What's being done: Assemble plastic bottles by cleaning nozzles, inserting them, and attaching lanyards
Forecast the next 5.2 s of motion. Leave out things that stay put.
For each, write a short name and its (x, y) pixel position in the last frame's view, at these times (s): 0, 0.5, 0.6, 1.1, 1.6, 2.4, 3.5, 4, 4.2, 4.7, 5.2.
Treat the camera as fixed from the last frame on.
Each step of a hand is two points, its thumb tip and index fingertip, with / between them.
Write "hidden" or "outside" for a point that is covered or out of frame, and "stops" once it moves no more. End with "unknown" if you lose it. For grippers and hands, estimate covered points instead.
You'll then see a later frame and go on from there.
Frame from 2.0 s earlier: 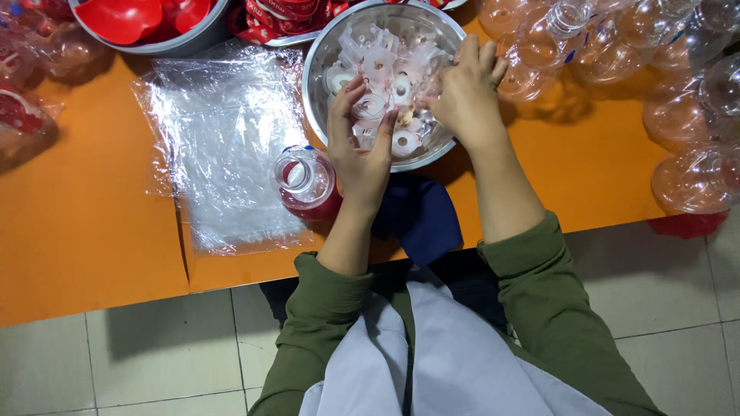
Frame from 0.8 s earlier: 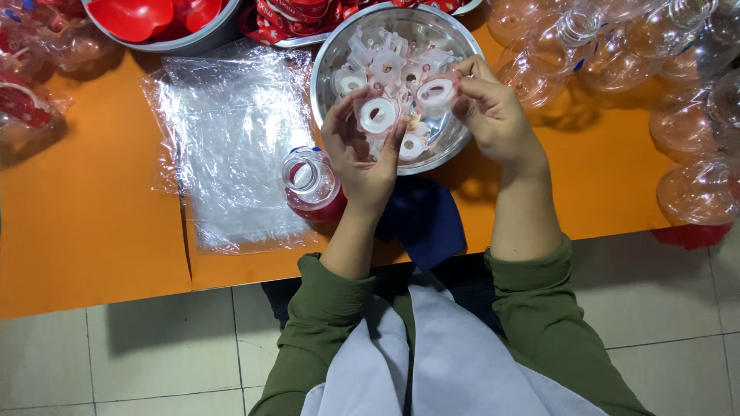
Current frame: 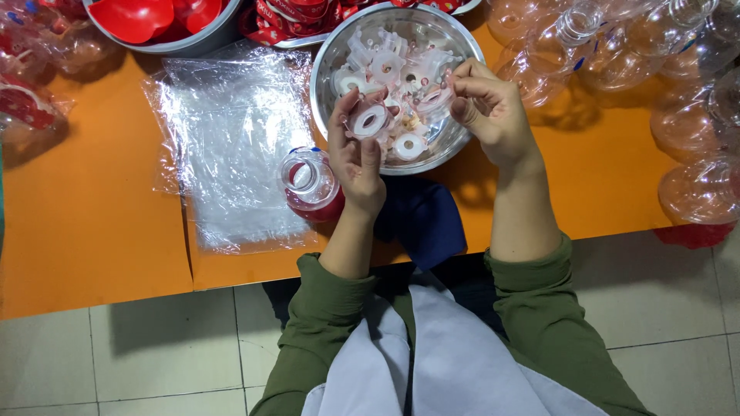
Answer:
translucent pink nozzle cap with white seal: (368, 121) (367, 120) (369, 118) (376, 124) (380, 126) (372, 122) (376, 124) (368, 131) (366, 132) (369, 135) (372, 137)
translucent pink nozzle cap with white seal: (436, 101) (438, 121) (437, 121) (432, 115) hidden hidden hidden hidden hidden hidden hidden
dark blue cloth: (423, 220) (423, 220) (423, 220) (423, 220) (420, 209) (404, 152) (400, 161) (400, 161) (393, 166) (393, 165) (398, 173)
left hand: (372, 139)/(353, 93) (363, 137)/(356, 93) (363, 136)/(358, 93) (357, 133)/(356, 93) (374, 138)/(371, 95) (360, 136)/(356, 92) (361, 138)/(356, 88) (369, 139)/(354, 105) (357, 143)/(337, 95) (349, 143)/(352, 92) (374, 141)/(359, 96)
right hand: (453, 101)/(452, 114) (421, 136)/(430, 108) (423, 137)/(428, 108) (388, 251)/(391, 188) (401, 234)/(419, 187) (405, 149)/(391, 128) (388, 178)/(385, 142) (391, 161)/(380, 141) (384, 170)/(377, 144) (387, 173)/(386, 141) (385, 168)/(386, 149)

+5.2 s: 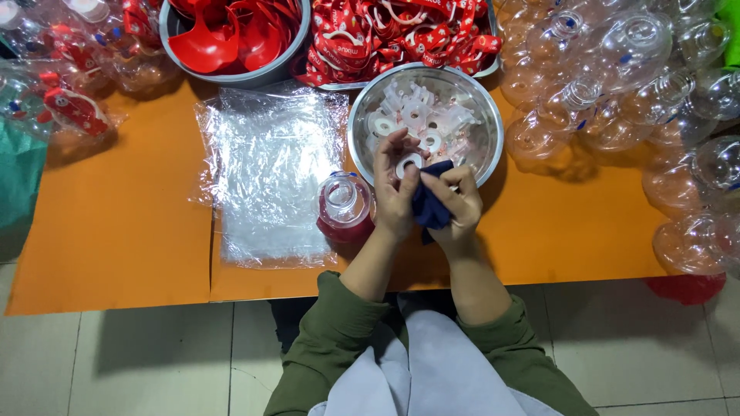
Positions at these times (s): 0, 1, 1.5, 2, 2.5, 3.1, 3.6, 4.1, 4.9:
translucent pink nozzle cap with white seal: (409, 165) (403, 181) (411, 171) (417, 177) (411, 173) (422, 173) (415, 179) (412, 181) (426, 150)
dark blue cloth: (431, 198) (446, 192) (451, 183) (449, 196) (434, 202) (445, 202) (437, 196) (437, 197) (471, 189)
left hand: (412, 168)/(401, 131) (410, 186)/(378, 137) (412, 181)/(403, 145) (396, 167)/(398, 122) (384, 153)/(407, 142) (402, 154)/(428, 152) (398, 154)/(421, 167) (393, 152)/(419, 166) (411, 157)/(411, 155)
right hand: (420, 192)/(423, 176) (448, 210)/(450, 166) (463, 211)/(452, 157) (449, 190)/(438, 166) (422, 194)/(416, 188) (433, 189)/(424, 191) (430, 179)/(425, 173) (426, 181)/(424, 175) (477, 177)/(472, 170)

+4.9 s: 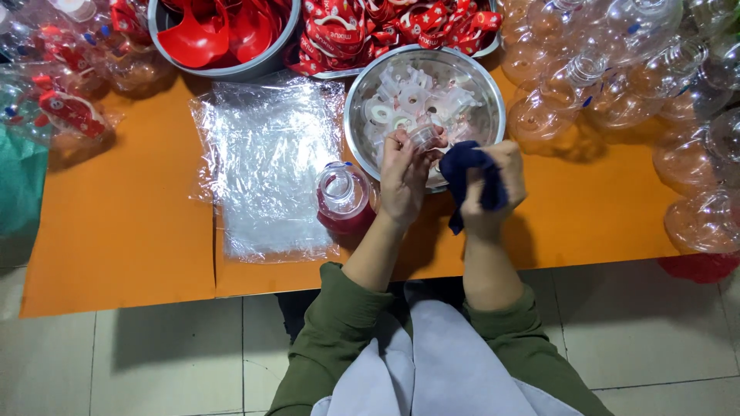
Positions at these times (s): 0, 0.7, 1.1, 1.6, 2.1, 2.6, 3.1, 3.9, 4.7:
translucent pink nozzle cap with white seal: (423, 138) (426, 142) (425, 141) (423, 146) (416, 143) (403, 145) (417, 144) (407, 125) (422, 131)
dark blue cloth: (469, 176) (442, 175) (441, 181) (430, 179) (426, 188) (438, 227) (441, 233) stops
left hand: (408, 145)/(408, 143) (418, 151)/(409, 153) (412, 155)/(404, 153) (410, 155)/(415, 147) (395, 152)/(398, 149) (375, 151)/(385, 137) (401, 149)/(410, 132) (396, 141)/(406, 125) (408, 144)/(419, 136)
right hand: (476, 163)/(471, 156) (436, 157)/(429, 156) (418, 165)/(420, 169) (426, 170)/(426, 185) (425, 175)/(417, 175) (425, 213)/(415, 210) (441, 238)/(439, 189) (420, 136)/(421, 115) (429, 128)/(423, 132)

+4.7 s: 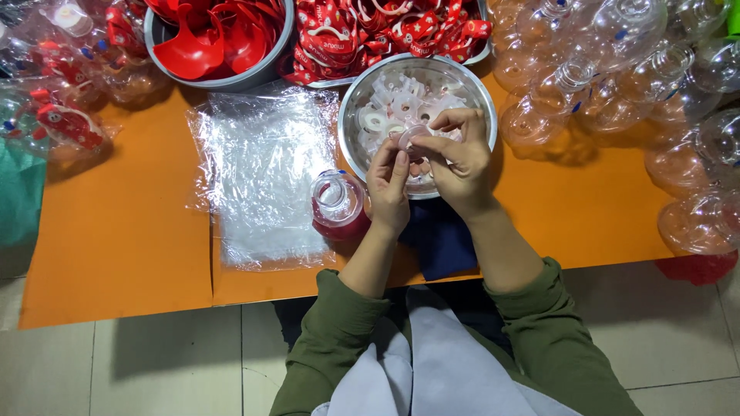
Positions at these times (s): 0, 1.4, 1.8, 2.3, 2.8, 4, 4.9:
translucent pink nozzle cap with white seal: (414, 139) (405, 142) (403, 143) (400, 145) (403, 155) (410, 150) (415, 140)
left hand: (401, 151)/(411, 143) (401, 143)/(406, 143) (396, 143)/(402, 149) (392, 146)/(398, 151) (395, 157)/(399, 153) (404, 151)/(408, 154) (410, 150)/(409, 134)
right hand: (420, 136)/(414, 140) (412, 150)/(406, 145) (426, 151)/(403, 146) (425, 150)/(396, 145) (420, 151)/(398, 158) (413, 154)/(418, 131) (421, 143)/(427, 122)

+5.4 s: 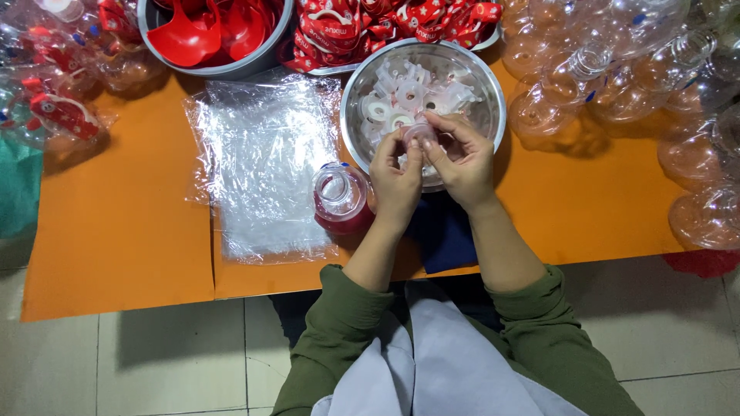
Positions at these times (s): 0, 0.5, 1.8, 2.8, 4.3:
translucent pink nozzle cap with white seal: (419, 136) (419, 138) (396, 157) (417, 144) (333, 190)
left hand: (414, 141)/(415, 133) (419, 144)/(416, 141) (401, 170)/(435, 150) (408, 147)/(416, 142) (363, 189)/(329, 167)
right hand: (423, 138)/(429, 115) (424, 142)/(428, 121) (458, 125)/(442, 117) (423, 155)/(441, 120) (331, 204)/(301, 185)

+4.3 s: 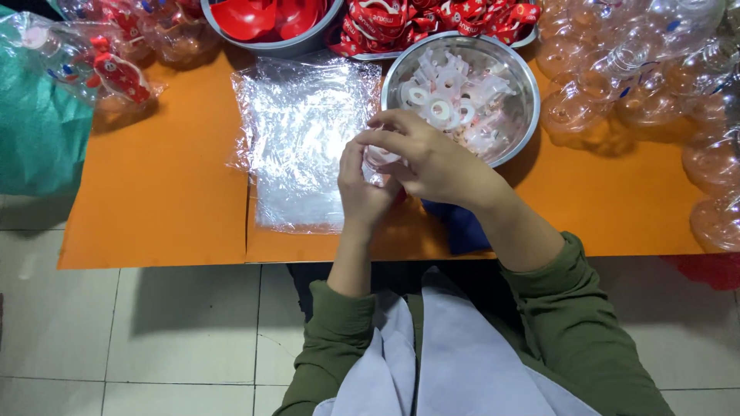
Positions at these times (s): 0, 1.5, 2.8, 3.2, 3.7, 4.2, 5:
clear plastic bottle with red cape: (384, 177) (382, 170) (373, 172) (372, 166) stops
red patterned lanyard with white rings: hidden hidden hidden outside outside outside (469, 36)
left hand: (405, 160)/(377, 135) (407, 161)/(368, 142) (390, 182)/(361, 129) (502, 141)/(503, 131) (478, 66)/(469, 33) (473, 63)/(458, 27) (418, 76)/(435, 67)
right hand: (381, 164)/(359, 140) (369, 171)/(393, 123) (392, 199)/(395, 151) (478, 135)/(467, 111) (486, 60)/(473, 50) (485, 43)/(478, 35) (518, 75)/(504, 73)

